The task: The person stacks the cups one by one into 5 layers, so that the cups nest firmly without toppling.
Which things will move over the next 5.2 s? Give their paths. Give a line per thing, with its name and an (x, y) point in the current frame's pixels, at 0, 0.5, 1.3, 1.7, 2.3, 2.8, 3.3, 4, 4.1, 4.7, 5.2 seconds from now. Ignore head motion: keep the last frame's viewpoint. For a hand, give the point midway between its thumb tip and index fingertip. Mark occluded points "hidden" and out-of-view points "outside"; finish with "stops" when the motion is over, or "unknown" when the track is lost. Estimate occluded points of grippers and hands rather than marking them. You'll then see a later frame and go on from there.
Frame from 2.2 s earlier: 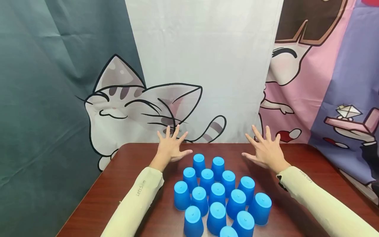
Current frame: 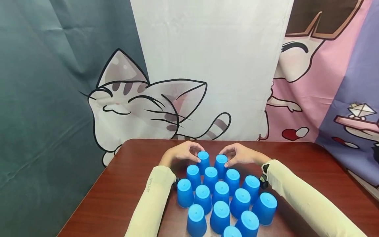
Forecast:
blue plastic cup: (203, 161) (198, 152) (190, 143) stops
blue plastic cup: (221, 165) (222, 165) (221, 165) (220, 165) (217, 162) (216, 150) (210, 142) (204, 142) stops
left hand: (202, 157) (196, 146) (187, 138) (186, 137) (186, 139) stops
right hand: (221, 162) (222, 162) (221, 162) (220, 162) (217, 160) (216, 146) (211, 137) (205, 138) stops

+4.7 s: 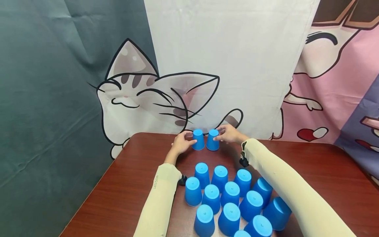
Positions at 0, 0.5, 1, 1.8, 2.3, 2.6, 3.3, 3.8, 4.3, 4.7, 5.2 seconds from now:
blue plastic cup: (243, 181) (243, 181) (243, 181) (243, 181) (243, 181) (243, 181) (242, 181) (242, 180) (239, 165) (238, 156) (233, 145)
right hand: (215, 136) (214, 136) (217, 136) (230, 147) (247, 169) (247, 173) (243, 177) (244, 176) (243, 158) (241, 149) (236, 138)

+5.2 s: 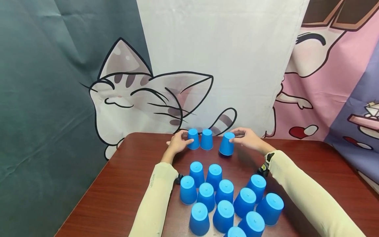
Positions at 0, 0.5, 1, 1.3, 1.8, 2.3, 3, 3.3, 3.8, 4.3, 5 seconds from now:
blue plastic cup: (257, 186) (257, 186) (257, 186) (257, 186) (257, 186) (257, 186) (257, 186) (257, 186) (256, 187) (255, 175) (250, 154)
blue plastic cup: (197, 172) (197, 172) (197, 172) (197, 172) (197, 172) (197, 172) (197, 172) (197, 172) (200, 173) (202, 168) (208, 161)
left hand: (190, 136) (191, 136) (190, 136) (190, 136) (189, 136) (187, 129) (194, 155) (196, 165) (201, 169) (204, 163) (208, 155)
right hand: (230, 137) (226, 134) (224, 134) (224, 134) (231, 133) (242, 147) (256, 173) (257, 178) (258, 184) (257, 171) (253, 149)

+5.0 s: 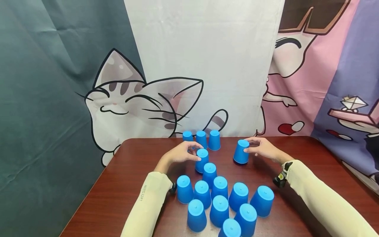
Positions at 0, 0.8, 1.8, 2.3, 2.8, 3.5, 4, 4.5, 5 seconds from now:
blue plastic cup: (242, 151) (232, 143) (228, 140) stops
blue plastic cup: (202, 160) (204, 160) (204, 161) (205, 161) (214, 161) (214, 161) (214, 161) (218, 161) (231, 153)
right hand: (244, 146) (233, 138) (232, 136) (239, 140) (235, 150) (219, 156) (214, 159) (218, 157) (232, 148)

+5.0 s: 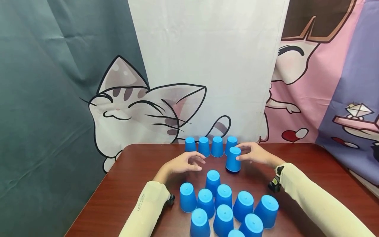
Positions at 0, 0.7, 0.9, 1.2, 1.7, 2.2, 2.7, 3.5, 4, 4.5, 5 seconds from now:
blue plastic cup: (234, 159) (249, 152) (250, 151) (249, 150) (247, 148) stops
blue plastic cup: (213, 181) (213, 181) (213, 181) (213, 181) (213, 181) (213, 181) (213, 181) (214, 180) (211, 174) (203, 150) (198, 134)
left hand: (203, 165) (203, 166) (203, 167) (204, 168) (204, 169) (205, 171) (207, 172) (213, 175) (210, 165) (199, 142) (195, 126)
right hand: (236, 154) (252, 146) (253, 146) (252, 145) (250, 143) (252, 145) (256, 153) (255, 157) (255, 162) stops

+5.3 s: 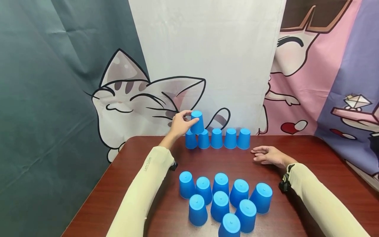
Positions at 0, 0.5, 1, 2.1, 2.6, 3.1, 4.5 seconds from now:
left hand: (195, 115) (194, 115) (193, 116) (191, 119) (183, 124) (188, 133) (187, 180)
right hand: (254, 154) (254, 155) (254, 155) (255, 154) (255, 154) (255, 155) (266, 186)

